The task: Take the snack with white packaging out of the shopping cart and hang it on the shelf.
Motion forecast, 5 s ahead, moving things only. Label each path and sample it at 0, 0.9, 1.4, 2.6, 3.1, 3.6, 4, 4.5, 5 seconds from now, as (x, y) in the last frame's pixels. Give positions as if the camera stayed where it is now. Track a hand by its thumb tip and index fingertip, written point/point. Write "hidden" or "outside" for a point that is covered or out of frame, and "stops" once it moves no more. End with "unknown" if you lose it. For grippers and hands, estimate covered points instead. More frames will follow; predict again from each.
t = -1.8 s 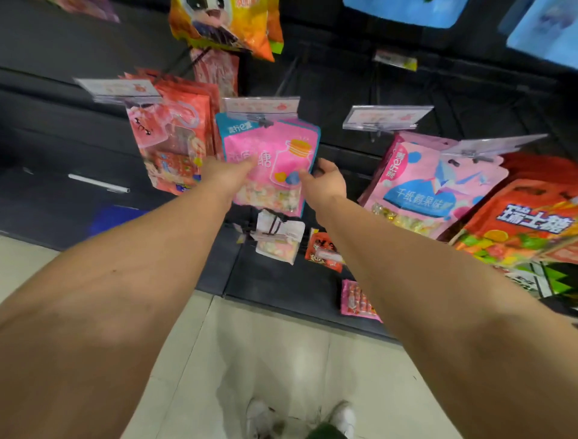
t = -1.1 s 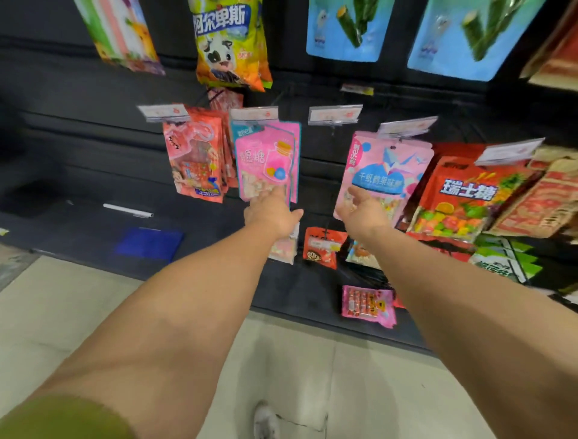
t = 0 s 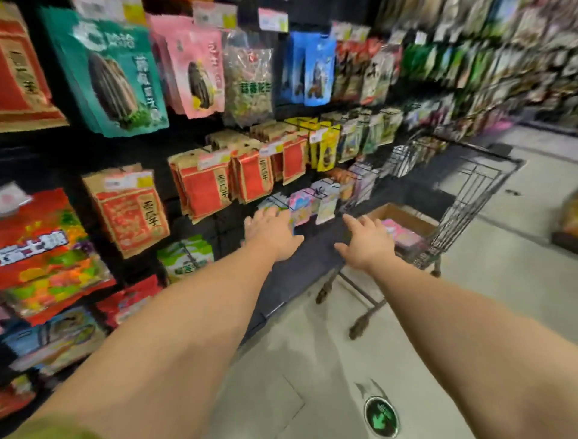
pink candy bag with blue trim: (401, 234) (401, 234) (401, 234) (401, 231) (396, 243) (408, 222) (384, 240) (373, 245) (383, 227)
White Rabbit candy bag: hidden (382, 230) (382, 230) (382, 230) (382, 230) (382, 230) (382, 230) (382, 230) (396, 204)
left hand: (303, 236)/(287, 221) (414, 203)/(395, 194) (386, 198)/(372, 190) (401, 225)/(390, 228) (397, 234)/(386, 232) (401, 220)/(388, 224) (389, 224)/(385, 228) (380, 230)/(379, 233) (388, 210)/(386, 216)
right hand: (334, 242)/(344, 216) (480, 207)/(491, 198) (437, 195)/(439, 190) (415, 224)/(411, 221) (401, 234)/(408, 237) (416, 217)/(414, 219) (396, 219)/(394, 222) (378, 228)/(380, 228) (394, 202)/(394, 205)

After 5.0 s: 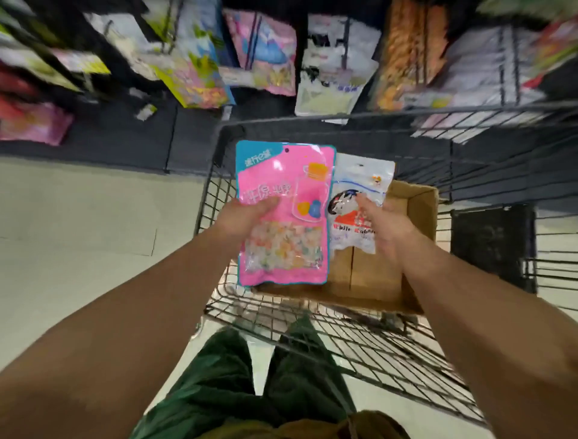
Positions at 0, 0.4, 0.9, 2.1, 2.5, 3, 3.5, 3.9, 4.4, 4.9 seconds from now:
pink candy bag with blue trim: (284, 214) outside outside outside outside outside outside outside outside outside
White Rabbit candy bag: (358, 203) (137, 158) outside outside outside outside outside outside outside outside
left hand: (280, 201)/(273, 207) outside outside outside outside outside outside outside outside outside
right hand: (353, 196)/(353, 200) (123, 151)/(122, 145) outside outside outside outside outside outside outside outside

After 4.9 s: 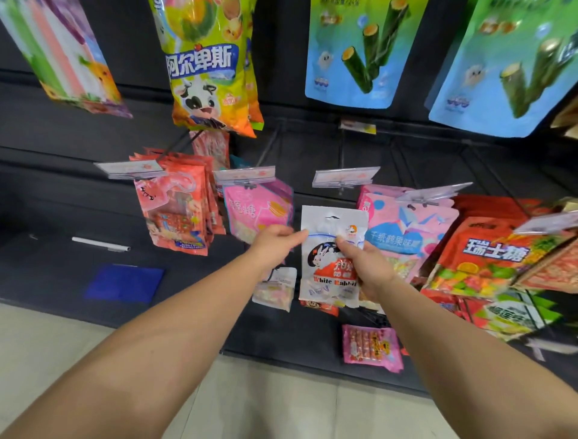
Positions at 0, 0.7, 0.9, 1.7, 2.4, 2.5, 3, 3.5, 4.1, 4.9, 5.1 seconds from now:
White Rabbit candy bag: (331, 256) (333, 235) (335, 234) (335, 231) (330, 213) (332, 220) stops
left hand: (306, 230)/(297, 233) (331, 199)/(320, 214) (342, 189)/(324, 212) (340, 183)/(322, 207) (325, 224)/(301, 223) (340, 236)/(317, 219) outside outside outside outside outside
right hand: (334, 239)/(334, 242) (340, 216)/(337, 221) (340, 216)/(338, 221) (340, 210)/(339, 218) (360, 242)/(380, 241) (375, 259)/(395, 249) outside outside outside outside outside

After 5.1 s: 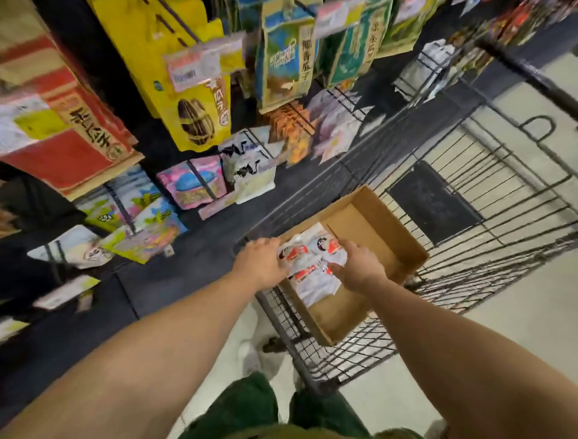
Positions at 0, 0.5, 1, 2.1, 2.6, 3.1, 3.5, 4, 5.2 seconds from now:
White Rabbit candy bag: (294, 253) (294, 253) (294, 255) (301, 299) (313, 286) (180, 391) outside hidden hidden
White Rabbit candy bag: (312, 277) (312, 277) (312, 277) (310, 272) (334, 250) (205, 319) outside hidden hidden
left hand: (290, 266)/(278, 246) (304, 268)/(284, 258) (299, 271)/(279, 265) (299, 288)/(289, 295) (301, 263)/(302, 273) (141, 382)/(162, 375) unknown
right hand: (325, 262)/(336, 239) (321, 252)/(324, 239) (296, 259)/(305, 257) (315, 273)/(309, 263) (336, 236)/(329, 241) (169, 333)/(163, 317) outside unknown

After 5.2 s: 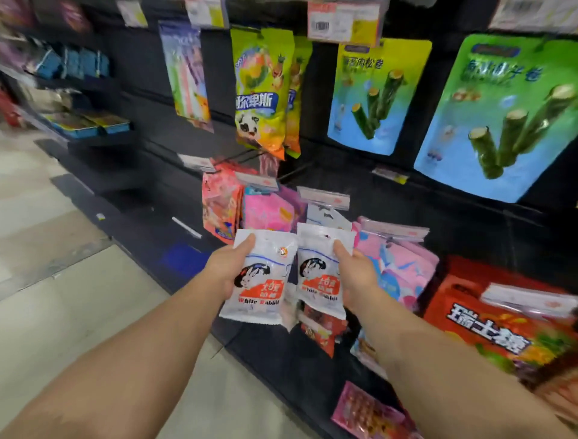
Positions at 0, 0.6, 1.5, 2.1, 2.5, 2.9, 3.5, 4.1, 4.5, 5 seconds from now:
White Rabbit candy bag: (260, 276) (267, 263) (292, 254) (314, 245) (315, 243) (317, 243) (320, 234) hidden hidden hidden
White Rabbit candy bag: (322, 270) (320, 246) (331, 227) hidden hidden hidden hidden hidden hidden hidden
left hand: (257, 235)/(256, 250) (271, 226)/(266, 239) (294, 219)/(294, 233) (319, 211)/(318, 222) (323, 213)/(319, 221) (323, 212)/(314, 218) (321, 247)/(299, 243) outside unknown
right hand: (333, 240)/(333, 249) (326, 212)/(336, 228) (344, 232)/(335, 245) (335, 224)/(338, 227) (324, 204)/(343, 222) (335, 212)/(352, 224) (351, 265)/(370, 260) outside unknown

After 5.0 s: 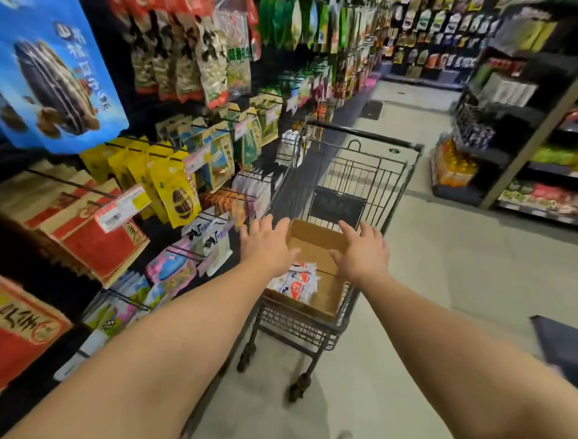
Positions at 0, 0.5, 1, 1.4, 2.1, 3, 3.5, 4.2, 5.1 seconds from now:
White Rabbit candy bag: (294, 288) (294, 288) (294, 288) (294, 288) (295, 282) (302, 282) (303, 284) (302, 264) hidden
White Rabbit candy bag: (305, 271) (305, 271) (305, 271) (305, 271) (305, 271) (292, 269) (308, 282) (303, 253) hidden
left hand: (300, 245)/(285, 215) (304, 223)/(281, 207) (281, 254)/(260, 246) (289, 275)/(269, 276) (294, 281)/(275, 288) (294, 280)/(291, 286) (294, 280)/(289, 289) (290, 262)/(288, 268) unknown
right hand: (330, 247)/(342, 217) (335, 210)/(335, 190) (302, 241)/(299, 227) (297, 269)/(290, 260) (302, 283)/(301, 284) (295, 264)/(295, 269) (306, 275)/(302, 273) (291, 236)/(294, 251) unknown

